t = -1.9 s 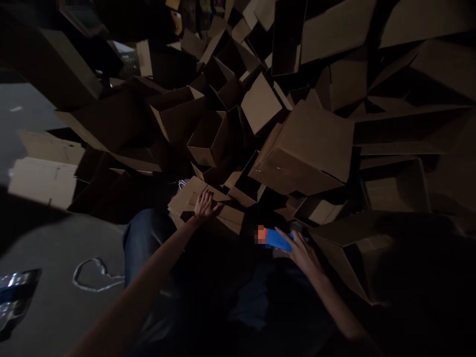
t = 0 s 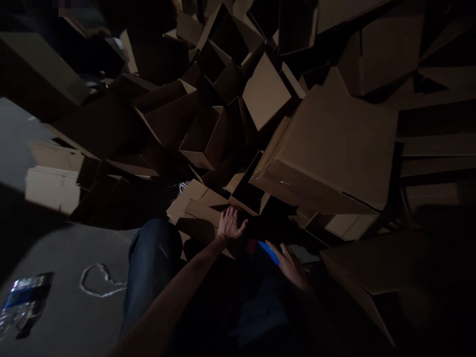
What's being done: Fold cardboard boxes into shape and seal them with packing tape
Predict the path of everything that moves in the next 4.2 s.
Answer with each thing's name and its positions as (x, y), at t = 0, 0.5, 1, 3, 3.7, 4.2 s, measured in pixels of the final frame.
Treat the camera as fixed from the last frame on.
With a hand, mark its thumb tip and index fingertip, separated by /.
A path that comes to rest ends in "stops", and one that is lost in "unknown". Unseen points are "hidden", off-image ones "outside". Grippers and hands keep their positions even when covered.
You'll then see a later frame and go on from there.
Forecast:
blue and orange tape dispenser: (268, 252) (264, 249) (264, 252) (292, 267) (265, 262) (250, 258)
left hand: (246, 220)/(240, 212) (243, 221)/(244, 217) (248, 227)/(247, 219) (252, 231)/(251, 222) stops
right hand: (273, 260)/(267, 241) (268, 258)/(263, 239) (272, 259)/(267, 240) (300, 279)/(303, 265) (273, 273)/(272, 254) (252, 257)/(252, 243)

